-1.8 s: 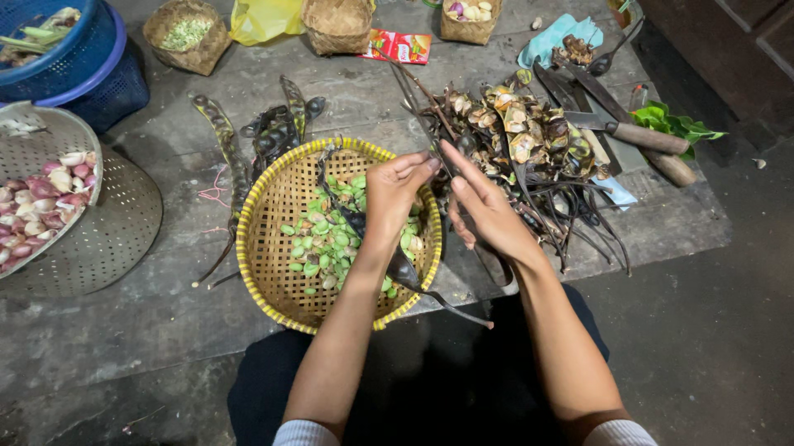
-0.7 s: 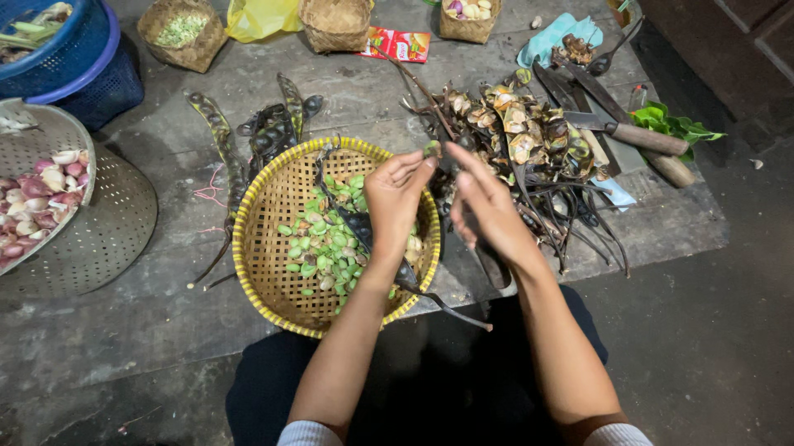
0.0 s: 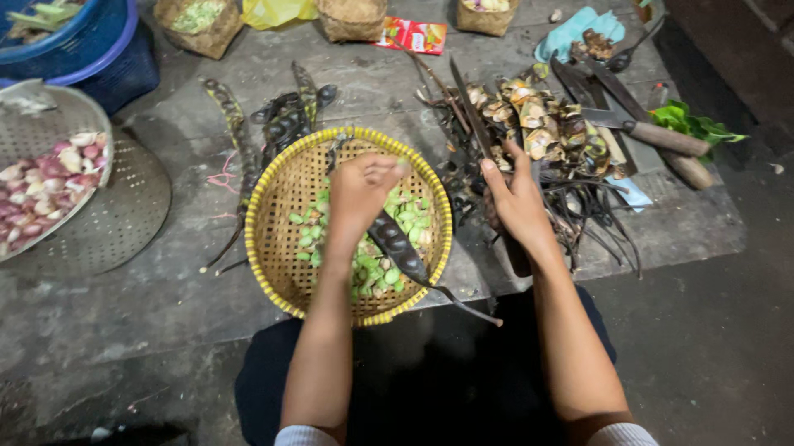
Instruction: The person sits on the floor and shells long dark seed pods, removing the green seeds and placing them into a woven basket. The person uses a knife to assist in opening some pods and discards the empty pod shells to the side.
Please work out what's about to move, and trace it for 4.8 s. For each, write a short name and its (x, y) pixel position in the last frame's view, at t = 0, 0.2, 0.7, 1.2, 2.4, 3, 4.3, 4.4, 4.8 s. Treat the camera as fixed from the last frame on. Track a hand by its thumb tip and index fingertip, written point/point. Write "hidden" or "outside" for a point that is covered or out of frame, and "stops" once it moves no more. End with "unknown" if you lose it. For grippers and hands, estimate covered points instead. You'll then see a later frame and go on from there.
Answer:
long knife with wooden handle: (486, 155) (475, 162) (400, 175) (381, 175) (367, 174) stops
long dark seed pod: (388, 233) (388, 233) (347, 241) (314, 244) (349, 248) (333, 246) (346, 242) stops
left hand: (403, 168)/(397, 163) (345, 197)/(344, 189) (399, 228)/(390, 231) (355, 232)/(334, 212) (378, 217)/(371, 195) (356, 203)/(356, 198) (383, 200)/(340, 169) (386, 204)/(336, 169) (382, 206)/(333, 164)
right hand: (485, 163)/(512, 136) (468, 198)/(507, 143) (414, 194)/(434, 137) (415, 246)/(414, 238) (374, 201)/(378, 178) (377, 191)/(369, 175) (396, 192)/(390, 183) stops

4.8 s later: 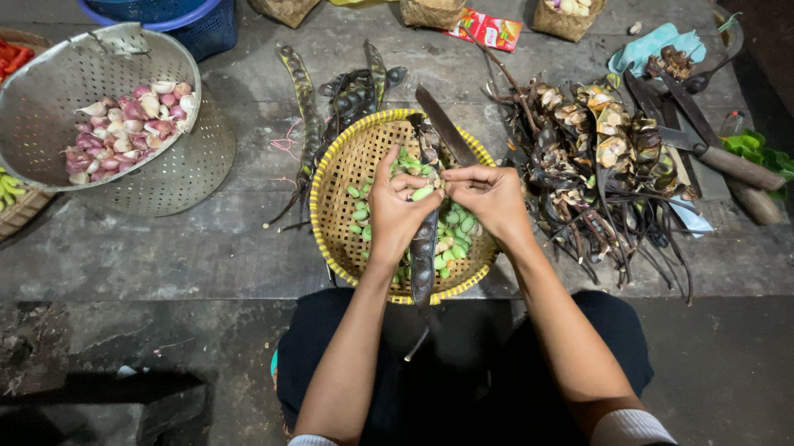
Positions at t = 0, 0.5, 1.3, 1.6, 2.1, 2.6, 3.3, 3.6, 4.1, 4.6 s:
long knife with wooden handle: (468, 157) (468, 157) (468, 157) (468, 157) (468, 157) (468, 157) (468, 157) (468, 157) (468, 157) (480, 169)
long dark seed pod: (427, 219) (425, 220) (415, 214) (418, 217) (429, 216) (431, 214) (424, 217) (422, 217) (409, 223) (422, 231)
green seed: (422, 192) (419, 192) (416, 188) (415, 187) (426, 186) (431, 188) (427, 182) (420, 184) (455, 180) (462, 145)
left hand: (441, 194)/(398, 146) (437, 192)/(389, 147) (419, 179)/(400, 170) (412, 203)/(405, 159) (421, 199)/(412, 173) (419, 196)/(426, 190) (414, 192)/(414, 192) (409, 189)/(413, 191) (414, 186)/(399, 168) (458, 152)/(452, 142)
right hand: (451, 187)/(447, 174) (446, 187)/(445, 170) (468, 169)/(459, 158) (460, 180)/(461, 165) (435, 188)/(447, 165) (445, 186)/(447, 169) (431, 193)/(431, 175) (433, 195)/(433, 188) (456, 177)/(458, 174) (468, 203)/(487, 154)

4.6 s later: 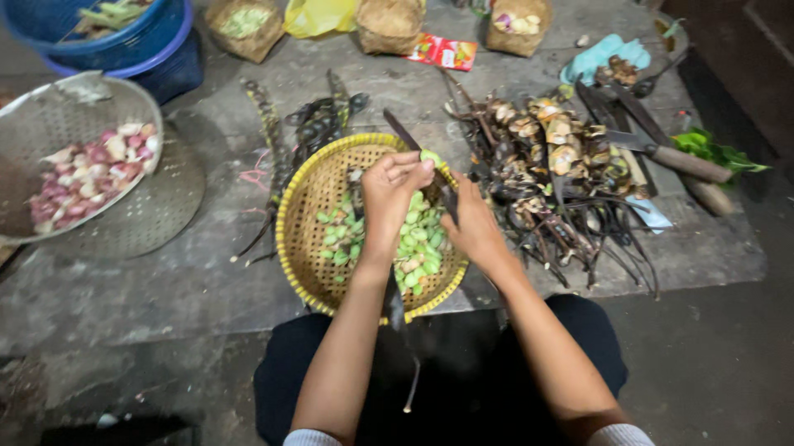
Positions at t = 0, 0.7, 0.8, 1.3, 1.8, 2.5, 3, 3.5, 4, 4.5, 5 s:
long knife with wooden handle: (440, 182) (477, 163) (477, 161) (472, 159) (483, 164) (498, 164) (519, 152) (511, 157) (531, 164) (509, 162) (511, 160)
green seed: (429, 159) (464, 162) (465, 160) (462, 161) (464, 169) (479, 161) (473, 156) (479, 156) (471, 158) (478, 162) (477, 159)
left hand: (426, 165)/(420, 156) (454, 169)/(459, 155) (456, 171)/(462, 155) (455, 170)/(461, 160) (460, 173)/(462, 161) (475, 173)/(478, 159) (467, 164)/(471, 154) (473, 164)/(476, 157) (464, 164)/(467, 154) (470, 172)/(469, 161) (471, 167)/(472, 155)
right hand: (441, 213)/(455, 165) (481, 193)/(474, 159) (479, 191)/(475, 158) (476, 192)/(471, 158) (486, 186)/(475, 162) (494, 176)/(488, 151) (509, 177)/(514, 157) (494, 178)/(494, 147) (523, 168)/(528, 161) (497, 181)/(493, 154) (505, 172)/(494, 158)

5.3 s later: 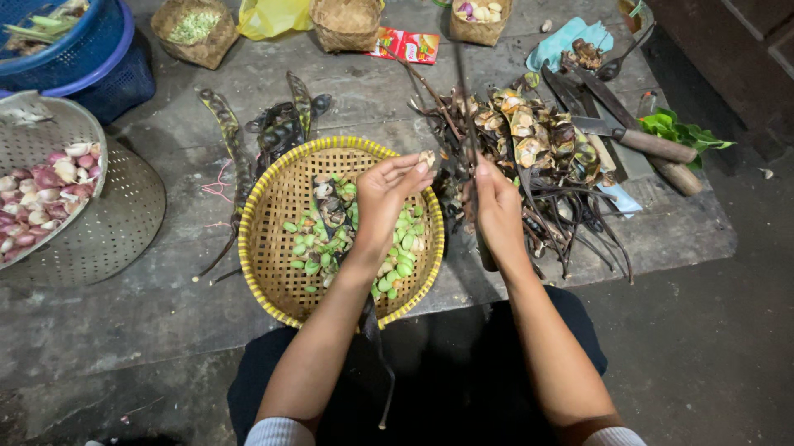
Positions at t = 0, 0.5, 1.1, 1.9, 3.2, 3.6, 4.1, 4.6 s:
long knife with wooden handle: (474, 157) (426, 180) (477, 171) (386, 180) stops
long dark seed pod: (344, 256) (344, 256) (344, 256) (339, 263) (373, 244) (357, 247) (326, 249) (326, 249)
left hand: (421, 167)/(423, 155) (412, 173)/(422, 163) (375, 192)/(373, 186) (314, 233)/(309, 230) (366, 230)/(358, 211) (344, 215)/(333, 200) (344, 212)/(348, 205) (346, 212)/(345, 201)
right hand: (480, 165)/(467, 155) (438, 196)/(438, 157) (468, 182)/(493, 145) (356, 244)/(367, 221) (373, 189)/(371, 179) (370, 200)/(368, 189) (370, 201)/(368, 191) (366, 205)/(361, 191)

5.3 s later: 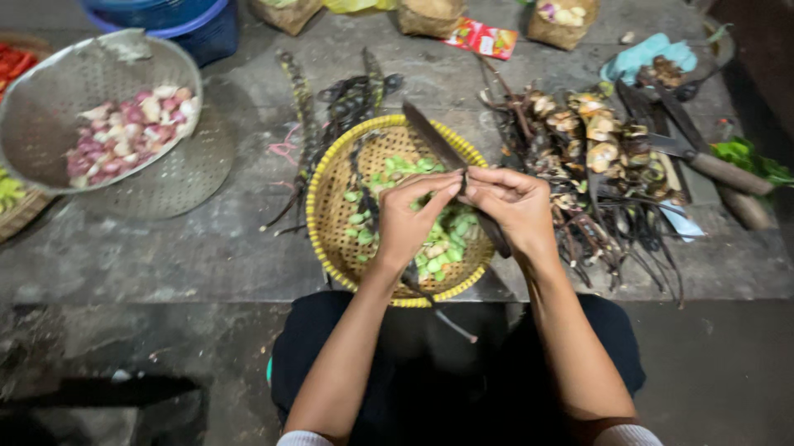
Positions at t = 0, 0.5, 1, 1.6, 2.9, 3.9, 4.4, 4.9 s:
green seed: (464, 181) (549, 175) (551, 171) (570, 165) (572, 158) (574, 161) hidden hidden
left hand: (453, 187)/(456, 176) (540, 187)/(544, 176) (546, 179)/(542, 171) (544, 178)/(541, 172) (563, 166)/(559, 146) (532, 175)/(546, 163) (361, 189)/(359, 181) (366, 195)/(365, 194)
right hand: (473, 191)/(471, 172) (554, 183)/(554, 172) (559, 177)/(556, 169) (572, 168)/(578, 154) (575, 163)/(576, 150) (583, 165)/(584, 152) (432, 215)/(426, 191) (401, 214)/(399, 190)

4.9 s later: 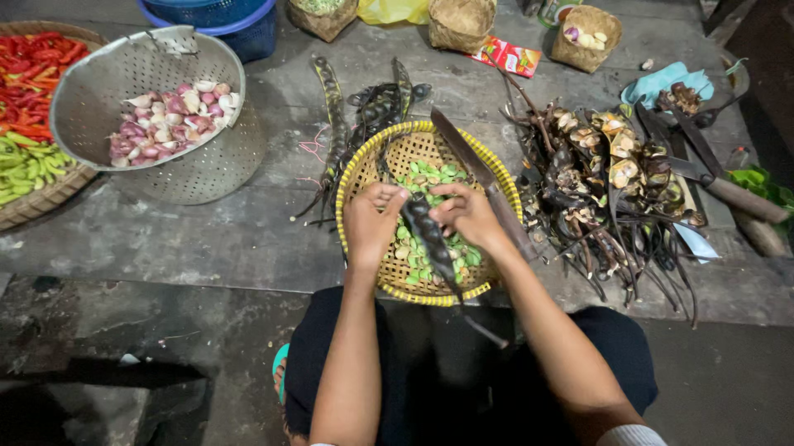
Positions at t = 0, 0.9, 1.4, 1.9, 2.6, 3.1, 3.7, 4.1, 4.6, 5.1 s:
long knife with wooden handle: (485, 180) (485, 180) (485, 180) (485, 180) (485, 180) (485, 180) (495, 174) (540, 174) (550, 178) (546, 182)
long dark seed pod: (419, 221) (449, 200) (449, 206) (453, 215) (443, 212) (424, 214) (441, 218) stops
green seed: hidden hidden hidden (450, 184) (442, 185) (452, 185) (461, 182) (486, 157) (540, 164) (536, 168)
left hand: (404, 193)/(402, 192) (450, 204)/(445, 196) (450, 201)/(441, 204) (439, 193)/(428, 183) (434, 197)/(435, 189) (428, 198)/(415, 202) (461, 185)/(459, 180) (479, 165)/(484, 164) (533, 170)/(534, 162) (532, 170)/(529, 155)
right hand: (433, 215)/(432, 192) (454, 197)/(459, 182) (453, 196)/(461, 185) (463, 188)/(454, 186) (448, 193)/(449, 176) (467, 182)/(459, 175) (490, 199)/(501, 167) (533, 187)/(553, 156) (575, 181)/(552, 164) (568, 185)/(546, 168)

